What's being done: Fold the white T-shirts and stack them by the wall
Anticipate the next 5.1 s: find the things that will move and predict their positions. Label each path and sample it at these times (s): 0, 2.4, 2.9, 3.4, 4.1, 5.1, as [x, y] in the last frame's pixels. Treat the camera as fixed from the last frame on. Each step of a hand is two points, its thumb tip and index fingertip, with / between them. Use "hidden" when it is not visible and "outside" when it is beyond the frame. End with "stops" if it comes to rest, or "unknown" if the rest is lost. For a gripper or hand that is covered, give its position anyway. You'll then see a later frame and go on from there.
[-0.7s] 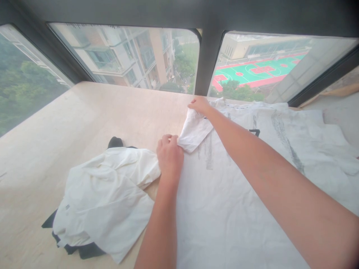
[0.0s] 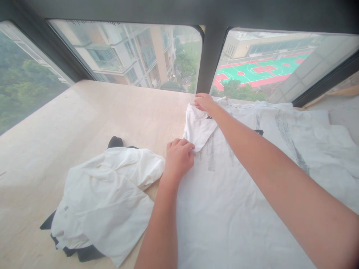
white T-shirt with black 977 print: [238, 191] [258, 204] [263, 196] [292, 215] [310, 230] [300, 228]
right hand: [197, 102]/[195, 97] [205, 99]/[204, 93] [230, 110]/[229, 109] [246, 126]/[240, 117] [244, 224]/[238, 203] unknown

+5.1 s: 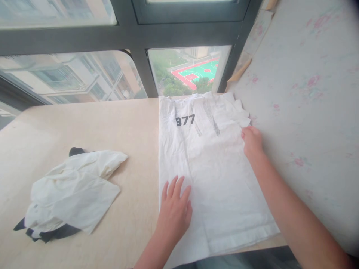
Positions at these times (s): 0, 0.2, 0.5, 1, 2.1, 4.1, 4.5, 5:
white T-shirt with black 977 print: [210, 168] [210, 165] [210, 164] [210, 162] [210, 163] [198, 167] stops
left hand: [186, 200]/[191, 189] [186, 183]/[188, 174] stops

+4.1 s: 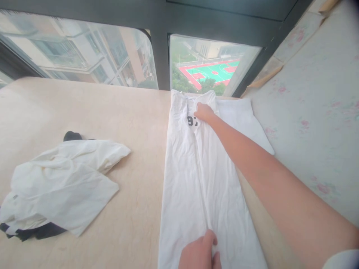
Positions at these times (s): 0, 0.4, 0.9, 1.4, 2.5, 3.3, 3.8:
white T-shirt with black 977 print: [202, 172] [202, 174] [200, 172] [201, 174] [203, 181] [182, 177] [183, 181]
right hand: [195, 116]/[197, 109] [197, 115]/[196, 107] [183, 118]/[186, 116] [190, 121]/[190, 115] [246, 189]/[241, 181] [208, 172]/[208, 166] [193, 180]/[191, 166]

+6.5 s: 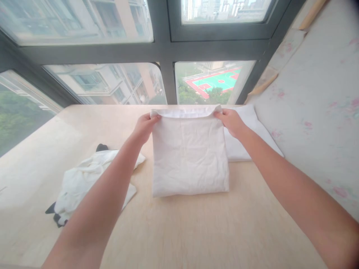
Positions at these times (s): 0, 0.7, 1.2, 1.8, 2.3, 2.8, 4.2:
white T-shirt with black 977 print: [190, 153] [190, 158] [189, 179] [192, 178] [202, 172] [250, 125] [247, 128]
left hand: [161, 118]/[162, 120] [179, 133]/[176, 126] [162, 198]/[163, 182] [166, 177]/[168, 172] [169, 161]/[166, 146] [220, 134]/[215, 126] [218, 178]/[221, 178]
right hand: [213, 115]/[213, 119] [194, 131]/[194, 123] [220, 192]/[215, 180] [216, 171]/[211, 170] [228, 152]/[220, 141] [279, 126]/[279, 117] [241, 155]/[238, 142]

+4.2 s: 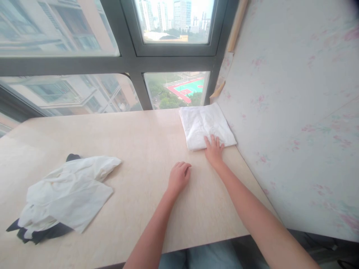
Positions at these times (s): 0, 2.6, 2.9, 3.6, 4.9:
cream-white T-shirt: [68, 192] [90, 187] [104, 182] [158, 188] [160, 186]
left hand: [188, 169]/[192, 169] [105, 183]/[101, 181] [87, 163]/[90, 166] [149, 178]/[148, 176] [149, 181]/[151, 178]
right hand: [208, 149]/[205, 138] [226, 152]/[224, 152] [227, 152]/[225, 151] [227, 152]/[225, 151] [203, 166]/[203, 166]

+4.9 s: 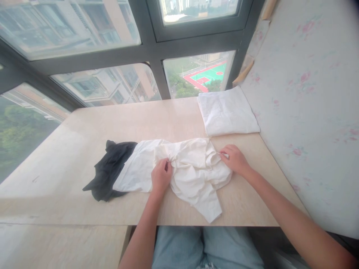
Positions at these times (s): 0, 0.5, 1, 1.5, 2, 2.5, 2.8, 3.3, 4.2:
cream-white T-shirt: [178, 169] [178, 169] [177, 170] [173, 175] [177, 171] [176, 173] [176, 176] stops
left hand: [169, 164]/[170, 161] [169, 165]/[169, 160] [170, 165]/[171, 159] [199, 165]/[212, 160] [183, 145]/[181, 147] [161, 147]/[166, 141] [164, 157]/[168, 158] [152, 155]/[161, 149] [162, 159]/[167, 160]
right hand: [221, 154]/[220, 154] [219, 152]/[219, 153] [222, 159]/[219, 158] [218, 158]/[213, 157] [232, 168]/[230, 168] [233, 156]/[230, 157] [235, 157]/[241, 163] [245, 155]/[236, 147] [233, 163]/[227, 165]

